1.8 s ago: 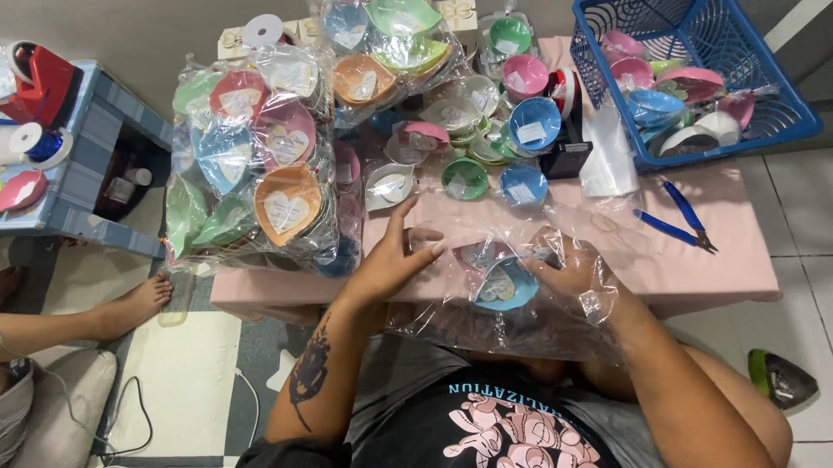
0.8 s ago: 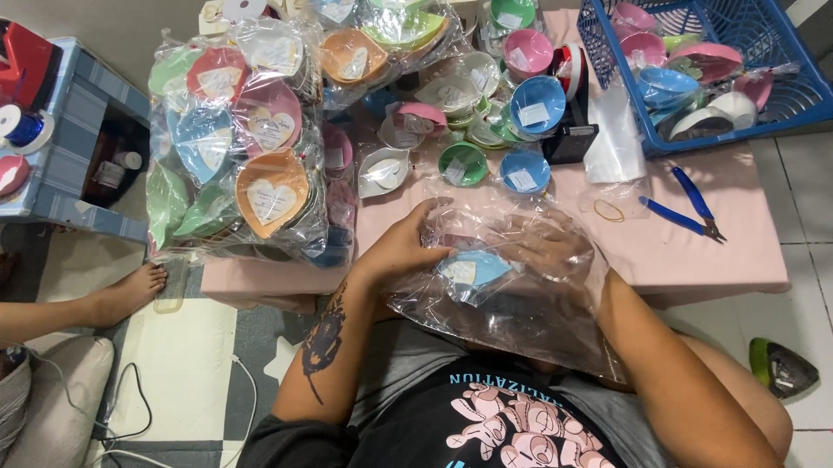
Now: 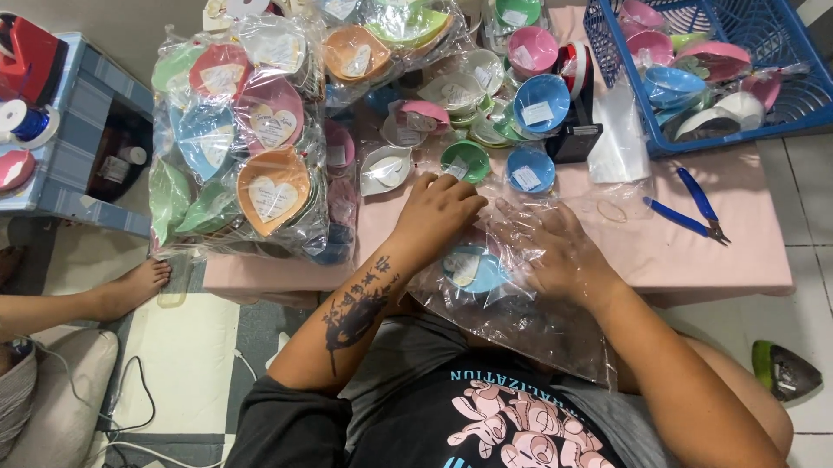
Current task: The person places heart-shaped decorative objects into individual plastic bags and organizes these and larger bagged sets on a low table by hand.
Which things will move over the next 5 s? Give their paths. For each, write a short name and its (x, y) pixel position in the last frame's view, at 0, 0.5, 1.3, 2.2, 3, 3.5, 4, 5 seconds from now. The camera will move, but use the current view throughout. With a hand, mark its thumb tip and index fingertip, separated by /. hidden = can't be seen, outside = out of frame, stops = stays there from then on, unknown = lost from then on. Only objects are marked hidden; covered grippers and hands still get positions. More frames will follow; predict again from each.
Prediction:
clear plastic bag: (510, 286) (510, 282) (514, 279) (504, 293) (512, 280) (514, 266) (509, 261) (519, 273)
blue leaf-shaped dish: (474, 270) (472, 271) (481, 273) (473, 303) stops
pink leaf-shaped dish: (473, 240) (475, 240) (475, 243) (476, 252) (478, 238) (464, 206) (458, 197) (454, 197)
left hand: (472, 219)/(479, 205) (471, 194)/(470, 198) (471, 188)/(476, 186) (436, 260)/(425, 224) (436, 254)/(426, 219) (433, 277)/(422, 230) (461, 259)/(468, 214) (459, 255)/(473, 220)
right hand: (524, 269)/(503, 236) (506, 256)/(519, 251) (502, 241)/(501, 234) (512, 327)/(494, 280) (498, 259)/(509, 242) (486, 236)/(486, 219) (496, 216)/(508, 222) (498, 305)/(486, 283)

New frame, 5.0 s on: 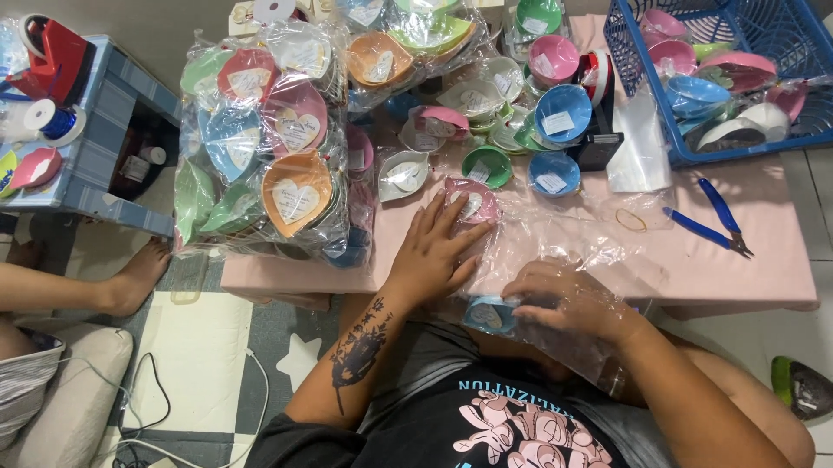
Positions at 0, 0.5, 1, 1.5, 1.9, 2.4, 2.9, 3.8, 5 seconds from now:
clear plastic bag: (536, 279) (536, 282) (528, 271) (524, 263) (529, 260) (529, 256) (522, 258) stops
blue leaf-shaped dish: (492, 315) (533, 247) (518, 243) (529, 233) (521, 230) (513, 230) (479, 214) (466, 202) (464, 202)
left hand: (475, 260)/(490, 226) (474, 254)/(486, 221) (475, 258)/(479, 221) (475, 261)/(478, 220) (492, 272)/(482, 222) (492, 260)/(503, 247) (516, 291)/(532, 262) (454, 238)/(458, 205) (454, 237)/(462, 206)
right hand: (515, 311)/(503, 289) (576, 246)/(575, 239) (528, 274)/(524, 240) (547, 260)/(548, 237) (537, 260)/(538, 238) (534, 257)/(528, 237) (534, 244)/(530, 232) (535, 248)/(525, 226) (535, 137)/(521, 119)

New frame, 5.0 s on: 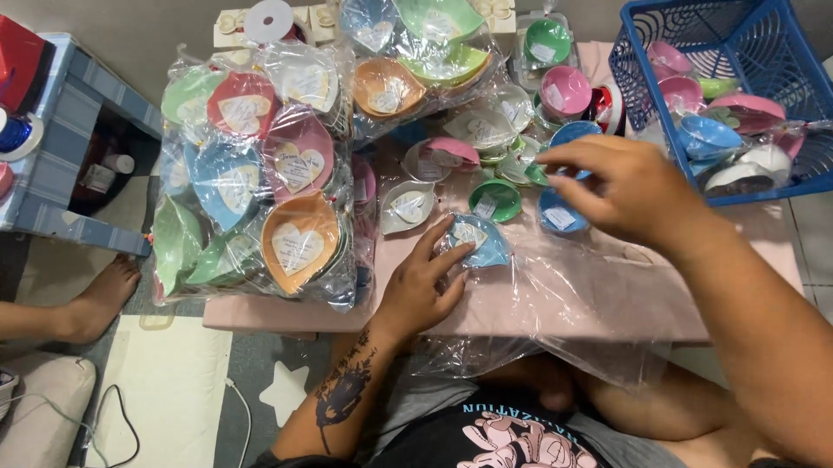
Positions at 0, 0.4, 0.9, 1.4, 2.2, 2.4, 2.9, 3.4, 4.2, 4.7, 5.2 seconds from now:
pink leaf-shaped dish: (450, 152) (443, 146) (488, 129) (459, 139) (490, 138) (531, 143) (611, 144) (570, 148) (545, 181) (544, 237) (524, 319)
green leaf-shaped dish: hidden hidden hidden hidden hidden (514, 171) (575, 159) (542, 169) (518, 207) (508, 261) (555, 259)
white leaf-shaped dish: (407, 207) (407, 207) (407, 207) (407, 207) (407, 207) (407, 207) (404, 208) (406, 199) (441, 170) stops
left hand: (465, 276)/(474, 245) (463, 276)/(473, 245) (460, 275)/(471, 248) (458, 275)/(471, 247) (461, 273)/(471, 246) (464, 275)/(473, 243) (435, 258)/(443, 227) (410, 265)/(415, 227) (488, 262)/(514, 238) (498, 279)/(467, 219) (502, 309)/(486, 283)
right hand: (558, 182)/(543, 162) (458, 158)/(448, 157) (501, 139)/(490, 99) (462, 151)/(499, 112) (503, 150)/(507, 120) (540, 157)/(546, 130) (610, 158)/(620, 118) (573, 161)/(584, 131) (545, 190)/(554, 160) (551, 246)/(560, 190) (538, 337)/(525, 269)

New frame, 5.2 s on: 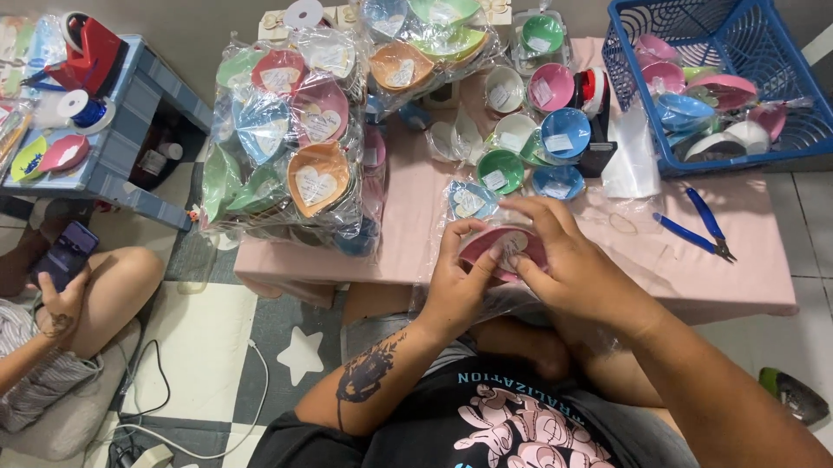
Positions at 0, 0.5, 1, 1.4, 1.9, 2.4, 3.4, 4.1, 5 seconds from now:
clear plastic bag: (521, 266) (521, 266) (539, 269) (548, 270) (536, 262) (522, 261) (520, 259) (524, 263) (531, 259)
blue leaf-shaped dish: (470, 202) (470, 202) (471, 192) (480, 203) (476, 201) (471, 196) (468, 194) (463, 183) (463, 183)
pink leaf-shaped dish: (504, 251) (628, 213) (729, 294) (621, 273) (552, 242) (527, 229) (572, 237) stops
green leaf-shaped dish: (530, 196) (573, 193) (689, 301) (591, 286) (532, 262) (510, 255) (495, 243) (465, 247) (458, 228)
left hand: (486, 244)/(474, 225) (485, 217)/(482, 172) (501, 233)/(511, 197) (510, 253)/(511, 207) (449, 265)/(443, 228) (464, 245)/(459, 205) (456, 240)/(452, 205) (453, 241)/(449, 202) (452, 255)/(463, 225)
right hand: (513, 262)/(502, 201) (632, 216)/(639, 179) (732, 291)/(732, 274) (627, 275)/(627, 251) (563, 247)/(563, 220) (544, 239)/(543, 227) (515, 268)/(541, 271) (487, 286)/(507, 255) (502, 266)/(502, 229)

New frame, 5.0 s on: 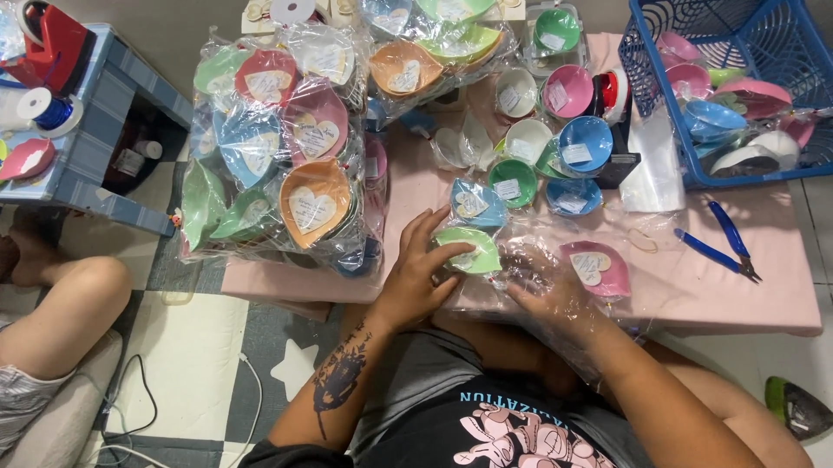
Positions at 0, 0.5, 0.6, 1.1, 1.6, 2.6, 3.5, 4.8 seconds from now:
clear plastic bag: (544, 279) (545, 275) (546, 276) (552, 272) (544, 281) (550, 275) (553, 281) (524, 287)
pink leaf-shaped dish: (595, 269) (595, 269) (595, 269) (595, 269) (598, 262) (544, 252) (548, 300) (495, 300)
green leaf-shaped dish: (467, 250) (469, 253) (468, 253) (486, 252) (484, 253) (471, 253) stops
left hand: (460, 277)/(473, 247) (455, 264)/(460, 219) (455, 264)/(463, 219) (468, 255)/(486, 218) (468, 256)/(483, 216) (459, 269)/(461, 227) (461, 284)/(473, 239) (470, 325)/(478, 315)
right hand: (512, 286)/(512, 246) (484, 286)/(479, 258) (483, 282)/(478, 260) (503, 259)/(505, 242) (577, 281)/(581, 262) (549, 277)/(548, 265) (555, 325)/(550, 298) (527, 313)/(524, 284)

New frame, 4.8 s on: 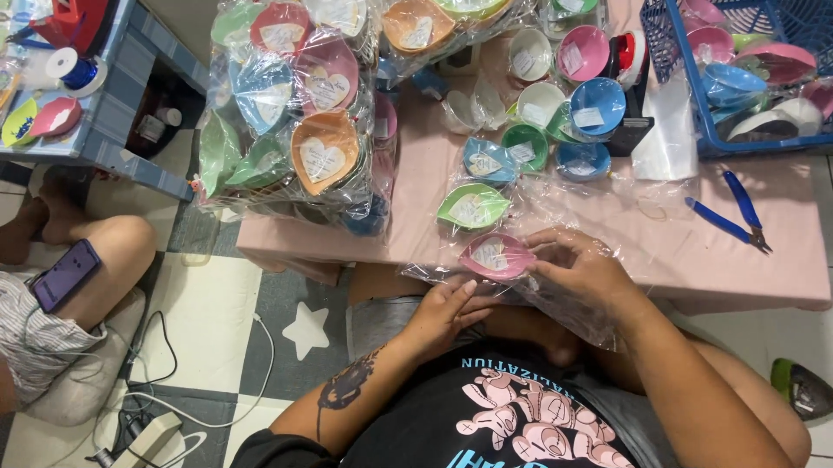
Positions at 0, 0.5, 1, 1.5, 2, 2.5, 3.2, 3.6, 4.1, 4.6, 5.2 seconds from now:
clear plastic bag: (527, 247) (529, 251) (534, 245) (565, 231) (560, 234) (551, 235) (568, 242) (572, 245) (556, 239) stops
pink leaf-shaped dish: (497, 257) (458, 264) (447, 263) (473, 271) (473, 271) (473, 271) (473, 271) (473, 271) (475, 270) (474, 264) (457, 264)
white leaf-shaped dish: (459, 112) (459, 112) (459, 112) (459, 112) (459, 112) (459, 112) (730, 196) (686, 290) (566, 249) (552, 248) (507, 252)
left hand: (473, 285)/(482, 279) (489, 281)/(497, 279) (469, 280)/(493, 285) (484, 310)/(516, 303) (453, 190)/(465, 192) (457, 195)/(464, 192) (455, 195)/(465, 193) (451, 246)/(462, 246) (467, 282)/(477, 295) (470, 281)/(478, 283) (476, 279)/(483, 282)
right hand: (529, 273)/(528, 246) (508, 274)/(485, 253) (532, 272)/(523, 248) (704, 224)/(668, 217) (508, 131)/(509, 115) (499, 107)/(507, 110) (809, 237)/(783, 240) (747, 315)/(736, 316) (611, 272)/(605, 252) (588, 252)/(594, 238) (571, 252)/(545, 239)

